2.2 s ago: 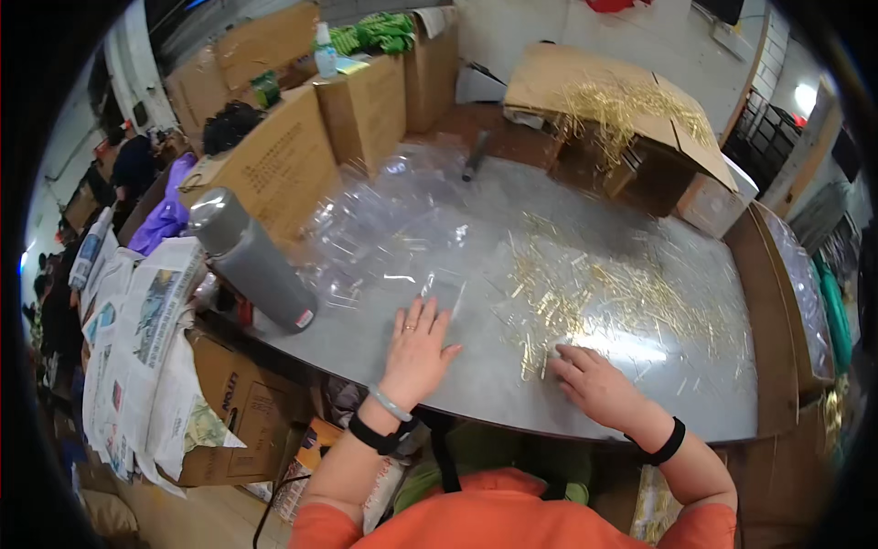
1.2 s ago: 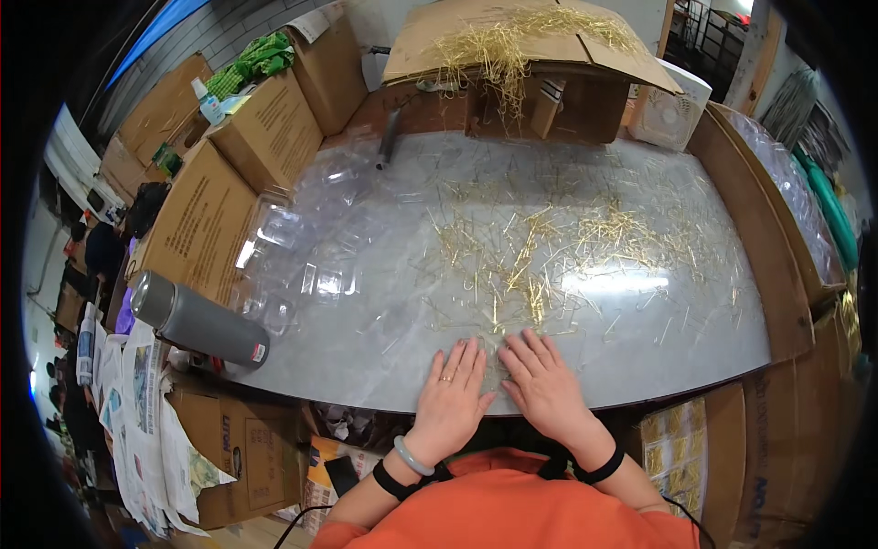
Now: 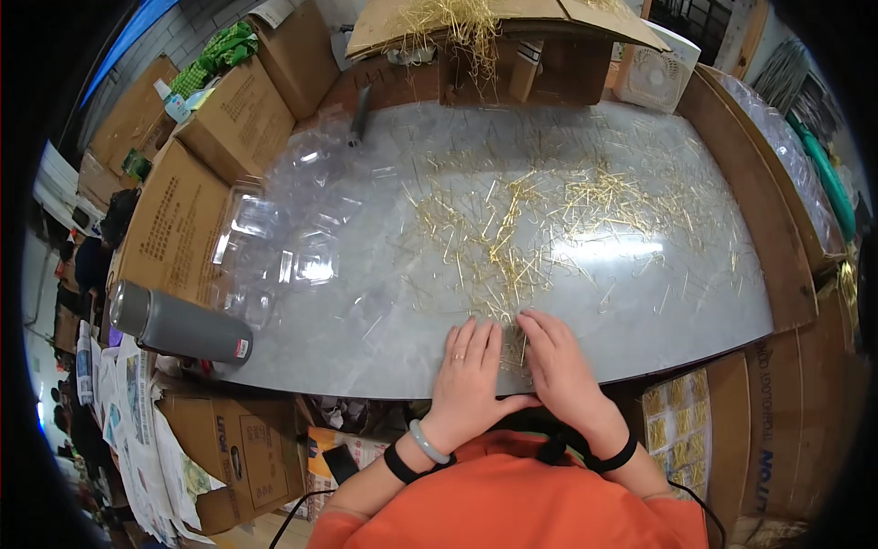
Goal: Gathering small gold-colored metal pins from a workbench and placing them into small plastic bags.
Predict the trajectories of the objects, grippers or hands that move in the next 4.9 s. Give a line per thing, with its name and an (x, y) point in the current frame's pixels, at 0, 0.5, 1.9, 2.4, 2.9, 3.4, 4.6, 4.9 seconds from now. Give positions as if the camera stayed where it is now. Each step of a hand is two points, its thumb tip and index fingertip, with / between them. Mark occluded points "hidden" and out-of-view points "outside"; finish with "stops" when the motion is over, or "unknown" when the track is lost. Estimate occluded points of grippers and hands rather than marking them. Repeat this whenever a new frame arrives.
left hand: (527, 388)/(498, 327) (492, 347)/(497, 315) (505, 376)/(507, 341) (506, 373)/(505, 344) (505, 372)/(507, 341) (504, 378)/(496, 333) (499, 364)/(506, 339) (495, 365)/(503, 342)
right hand: (523, 355)/(521, 321) (542, 286)/(523, 268) (531, 322)/(517, 298) (529, 325)/(506, 297) (541, 322)/(524, 286) (526, 362)/(508, 348) (558, 318)/(542, 283) (542, 340)/(527, 312)

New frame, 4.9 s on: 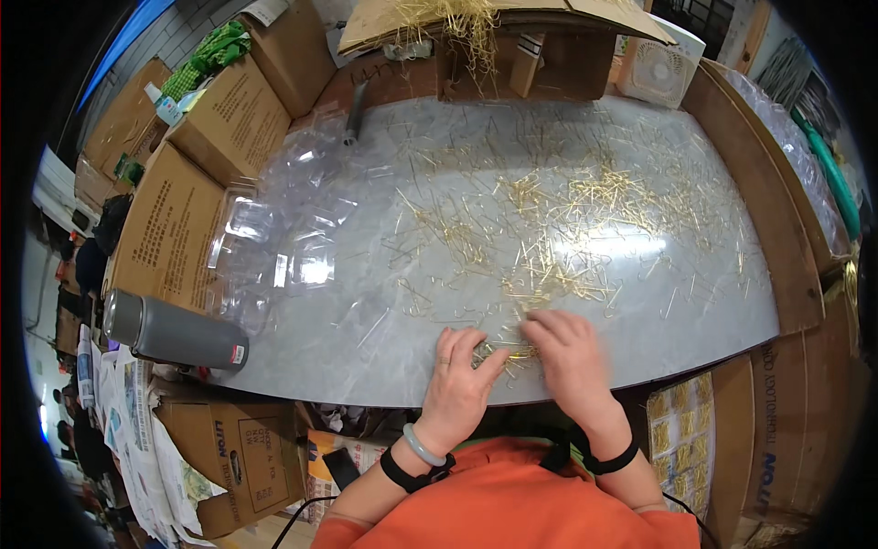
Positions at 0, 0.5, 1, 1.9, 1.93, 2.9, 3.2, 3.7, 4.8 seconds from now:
left hand: (495, 372)/(503, 348) (478, 389)/(456, 332) (491, 391)/(492, 346) (495, 384)/(500, 352) (496, 383)/(500, 352) (505, 382)/(503, 347) (507, 384)/(506, 347) (505, 382)/(500, 345) (501, 383)/(493, 331)
right hand: (543, 346)/(528, 317) (526, 366)/(530, 327) (515, 376)/(515, 338) (538, 320)/(526, 304) (538, 318)/(527, 300) (530, 335)/(519, 316) (537, 326)/(530, 299) (541, 325)/(537, 306) (538, 382)/(522, 350)

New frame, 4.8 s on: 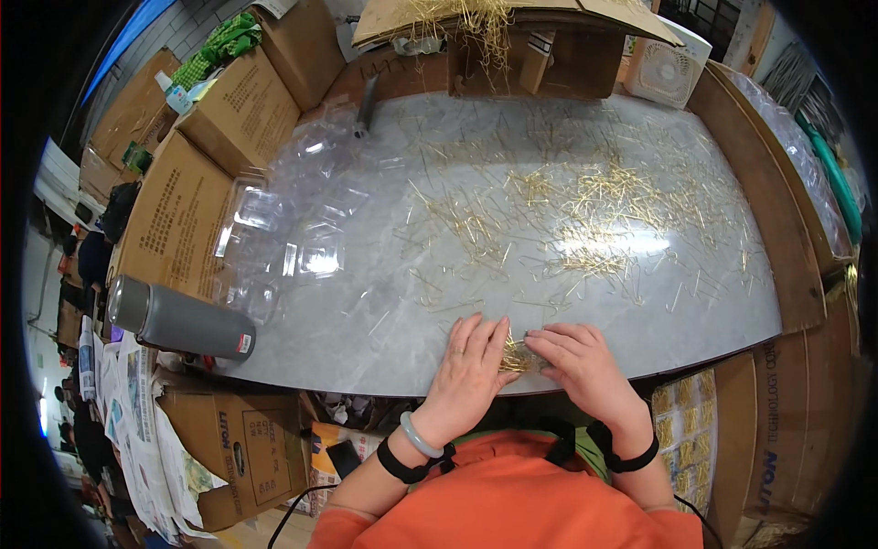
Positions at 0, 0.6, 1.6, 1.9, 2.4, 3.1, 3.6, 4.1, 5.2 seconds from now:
bunch of gold metal pins: (514, 357) (529, 356) (525, 353) (523, 355) (492, 353) (520, 351) (488, 361) (498, 354) (495, 351)
left hand: (510, 374)/(504, 322) (517, 369)/(517, 326) (515, 376)/(514, 326) (513, 379)/(510, 322) (489, 380)/(468, 324) (508, 373)/(511, 326) (483, 384)/(467, 320) (491, 374)/(494, 330) (480, 360)/(484, 317)
right hand: (547, 373)/(532, 340) (557, 334)/(556, 306) (558, 360)/(550, 343) (528, 375)/(536, 326) (516, 376)/(515, 330) (513, 377)/(534, 332) (511, 382)/(497, 340) (522, 372)/(512, 335) (536, 360)/(509, 340)

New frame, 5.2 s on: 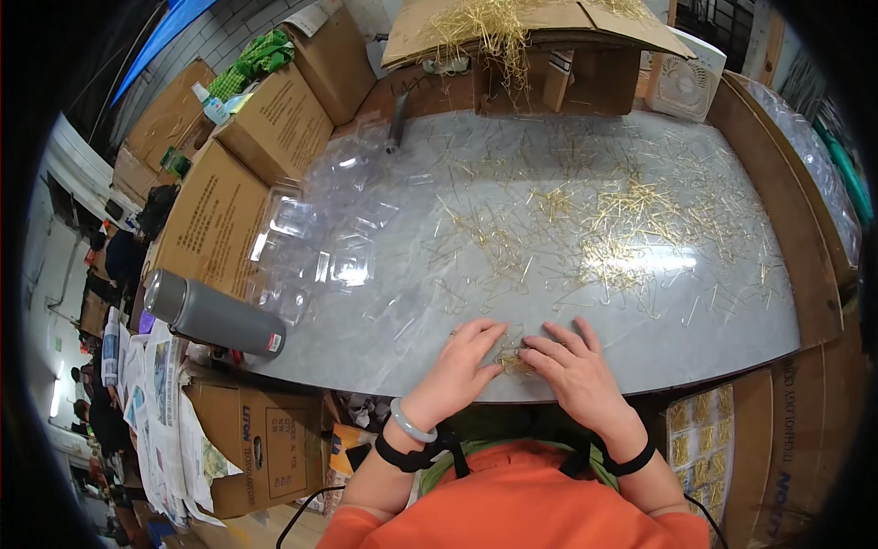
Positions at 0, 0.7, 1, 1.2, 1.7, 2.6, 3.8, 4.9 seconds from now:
bunch of gold metal pins: (513, 360) (544, 360) (537, 363) (544, 362) (543, 361) (529, 356) (543, 359) (518, 367)
left hand: (499, 368)/(504, 327) (536, 387)/(531, 333) (533, 384)/(531, 337) (532, 385)/(531, 338) (534, 387)/(531, 335) (531, 380)/(526, 331) (543, 386)/(536, 330) (512, 383)/(503, 351)
right hand: (553, 371)/(527, 350) (560, 371)/(574, 311) (546, 389)/(551, 324) (560, 385)/(558, 334) (569, 374)/(572, 362) (555, 370)/(556, 356) (550, 378)/(558, 331) (537, 378)/(529, 348)

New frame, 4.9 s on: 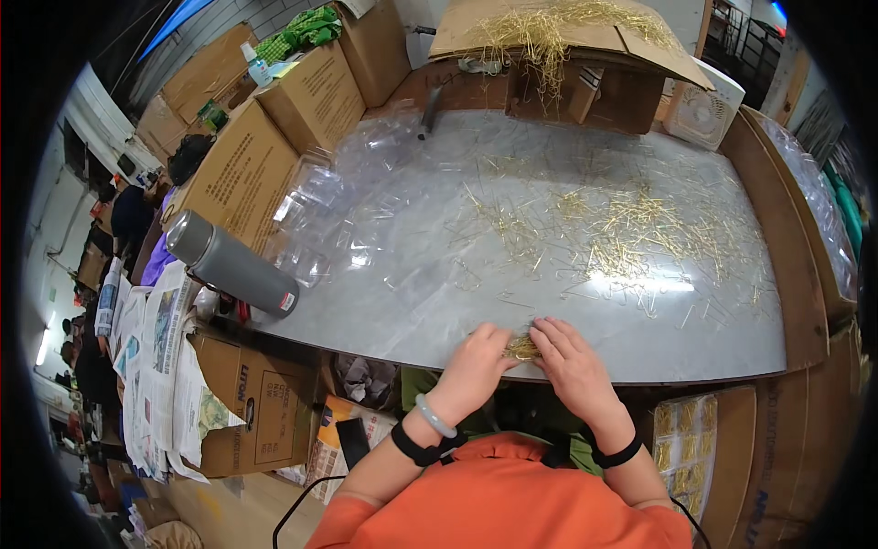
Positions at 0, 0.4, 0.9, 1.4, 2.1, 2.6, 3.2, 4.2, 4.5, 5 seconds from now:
bunch of gold metal pins: (523, 349) (537, 344) (542, 351) (553, 346) (553, 345) (558, 342) (561, 343) (558, 347) (547, 355) (532, 348)
left hand: (515, 364)/(510, 332) (519, 369)/(524, 310) (528, 366)/(533, 336) (542, 369)/(545, 328) (533, 364)/(542, 330) (540, 365)/(546, 327) unknown
right hand: (539, 361)/(536, 330) (558, 357)/(568, 319) (551, 370)/(550, 329) (564, 382)/(579, 344) (571, 361)/(573, 321) (583, 351)/(579, 320) (594, 356)/(596, 328) (574, 354)/(575, 330) (555, 362)/(553, 335) (561, 363)/(553, 339)

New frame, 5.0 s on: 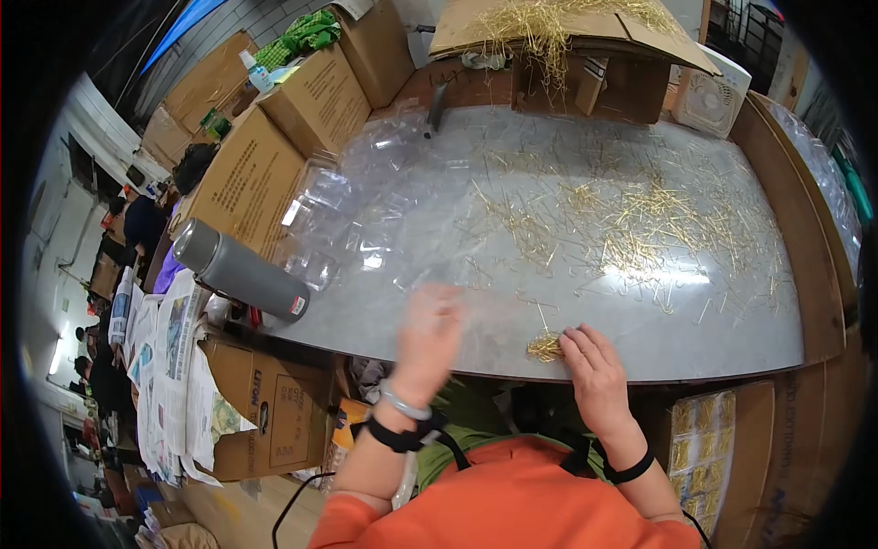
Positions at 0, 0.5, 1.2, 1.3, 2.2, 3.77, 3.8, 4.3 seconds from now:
bunch of gold metal pins: (545, 347) (546, 358) (512, 418) (512, 417) (555, 355) (542, 354) (543, 354) (556, 351)
clear plastic blister tray: (428, 285) (474, 362) (515, 414) (517, 413) (557, 354) (544, 352) (545, 353) (558, 350)
left hand: (462, 308)/(455, 294) (447, 362)/(445, 369) (494, 407)/(500, 411) (493, 407)/(497, 415) (550, 376)/(544, 332) (544, 373)/(546, 336) (544, 372)/(546, 335) (554, 380)/(538, 336)
right hand: (574, 363)/(566, 338) (576, 370)/(566, 348) (541, 429)/(529, 408) (541, 425)/(530, 404) (563, 387)/(578, 337) (566, 348)/(567, 315) (570, 343)/(571, 311) (569, 376)/(577, 368)

